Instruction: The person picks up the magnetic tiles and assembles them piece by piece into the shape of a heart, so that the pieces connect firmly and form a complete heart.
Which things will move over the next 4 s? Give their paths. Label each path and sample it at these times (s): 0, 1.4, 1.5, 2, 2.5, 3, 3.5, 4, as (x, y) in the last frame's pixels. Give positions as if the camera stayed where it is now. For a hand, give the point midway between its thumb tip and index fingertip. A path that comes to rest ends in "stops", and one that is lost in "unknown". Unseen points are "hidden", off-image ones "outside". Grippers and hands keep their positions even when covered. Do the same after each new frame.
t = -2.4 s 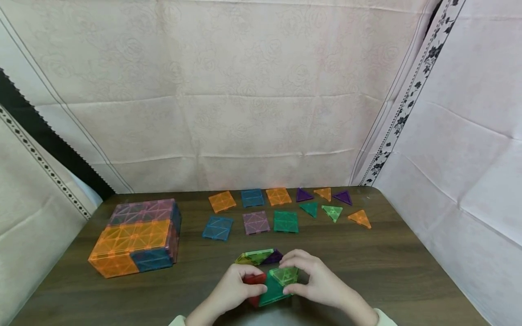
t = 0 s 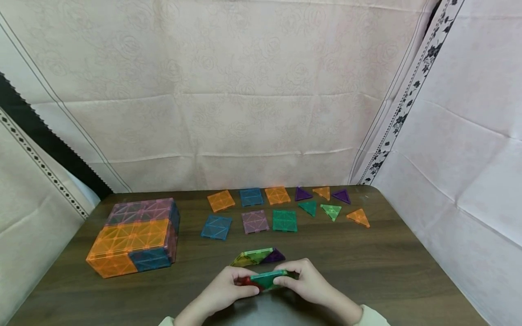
light green triangle tile: (280, 283) (281, 285) (281, 285) (280, 287) (280, 288) (283, 294) (287, 303) (287, 304)
joined red and teal triangle tiles: (258, 282) (259, 284) (259, 284) (258, 287) (258, 287) (261, 290) (263, 297) (264, 299)
green square tile: (285, 220) (285, 220) (285, 220) (282, 219) (293, 223) (308, 258) (299, 278) (297, 281)
left hand: (260, 285) (258, 288) (258, 289) (257, 291) (257, 291) (260, 295) (263, 301) (263, 301)
right hand: (270, 281) (283, 222) (283, 217) (276, 219) (288, 220) (301, 250) (291, 275) (290, 277)

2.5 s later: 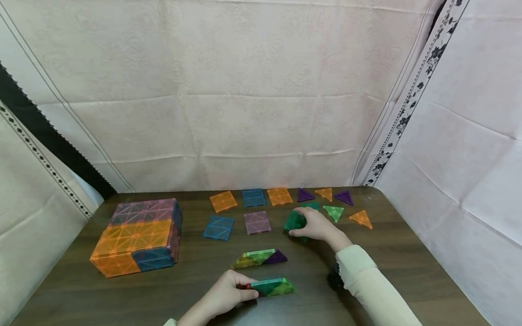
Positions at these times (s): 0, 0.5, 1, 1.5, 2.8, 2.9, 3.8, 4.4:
light green triangle tile: (282, 289) (285, 295) (289, 304) (289, 305) (287, 299) (287, 298) (284, 291) (284, 289)
joined red and teal triangle tiles: (260, 288) (263, 291) (265, 298) (266, 300) (262, 299) (262, 298) (258, 296) (258, 294)
green square tile: (295, 224) (310, 259) (301, 280) (299, 282) (295, 274) (294, 274) (288, 267) (288, 267)
left hand: (259, 292) (262, 296) (265, 302) (266, 302) (255, 254) stops
right hand: (290, 221) (303, 251) (293, 276) (292, 278) (289, 271) (288, 270) (282, 264) (283, 264)

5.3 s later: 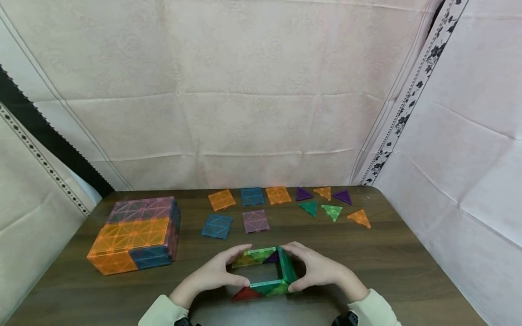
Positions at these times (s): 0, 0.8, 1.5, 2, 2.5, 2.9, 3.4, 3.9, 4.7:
joined yellow, green and purple triangle tiles: (260, 255) (260, 256) (261, 256) (261, 255) (262, 261) (244, 261) stops
pink square tile: (255, 221) (255, 221) (256, 221) (258, 222) (260, 244) (265, 265) stops
left hand: (248, 258) (249, 217) (251, 220) (254, 222) (255, 243) (260, 262) (259, 260) (223, 223) (223, 225)

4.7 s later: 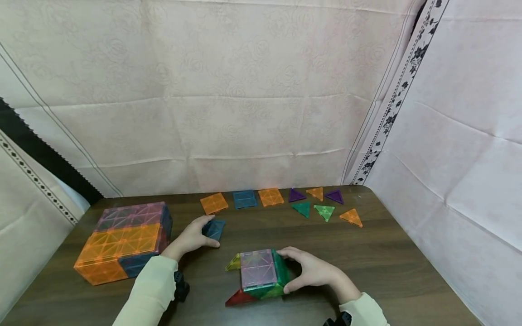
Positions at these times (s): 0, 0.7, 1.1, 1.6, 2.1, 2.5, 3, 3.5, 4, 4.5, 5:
joined yellow, green and purple triangle tiles: (235, 263) (236, 262) (235, 262) (235, 262) (238, 261) hidden hidden hidden hidden (251, 247) (242, 250)
green square tile: (281, 270) (281, 269) (281, 269) (281, 269) (281, 268) (281, 269) (281, 269) (281, 269) (279, 264) (276, 262) (270, 262)
pink square tile: (258, 269) (259, 269) (258, 268) (259, 267) (258, 268) (258, 268) (259, 268) (258, 269) (256, 266) (252, 267) (247, 275)
blue square tile: (212, 230) (213, 241) (213, 247) (214, 255) (227, 276) (232, 276) (231, 276) (231, 276) (230, 271) (226, 270) (220, 269)
left hand: (215, 228) (218, 241) (218, 246) (221, 252) (232, 270) (237, 272) (235, 274) (235, 273) (234, 269) (234, 266) (225, 253)
right hand: (277, 268) (277, 267) (278, 268) (277, 268) (278, 267) (278, 268) (277, 267) (276, 267) (273, 262) (268, 255) (264, 252)

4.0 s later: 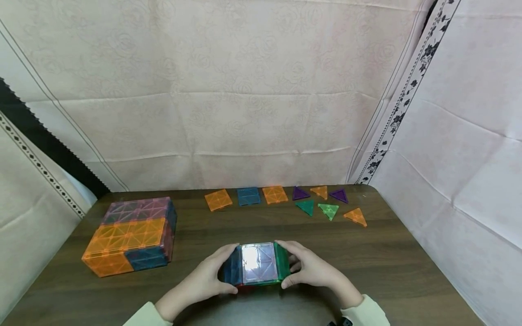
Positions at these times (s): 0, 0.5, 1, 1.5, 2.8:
joined yellow, green and purple triangle tiles: hidden (254, 245) (246, 247) (244, 255) (140, 277)
green square tile: (282, 262) (280, 260) (273, 260) (270, 262) (173, 277)
pink square tile: (259, 263) (255, 264) (251, 271) (248, 280) (142, 303)
blue square tile: (233, 267) (230, 266) (224, 265) (220, 271) (106, 293)
left hand: (237, 265) (238, 262) (229, 249) (222, 256) unknown
right hand: (276, 260) (271, 253) (267, 250) (267, 253) (176, 270)

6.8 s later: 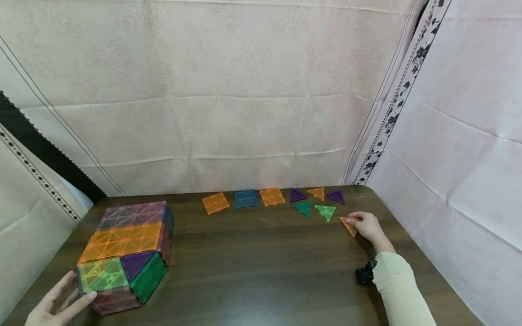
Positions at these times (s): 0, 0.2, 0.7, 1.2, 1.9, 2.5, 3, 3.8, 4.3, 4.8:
orange triangle tile: (350, 225) (345, 228) (320, 233) (286, 238) (248, 248) (237, 249) stops
left hand: (81, 279) (72, 269) (85, 245) (140, 231) (219, 232) (233, 243) (234, 248) stops
right hand: (346, 218) (344, 221) (319, 224) (288, 231) (251, 242) (239, 247) (238, 249) (275, 221) (320, 201) (325, 209)

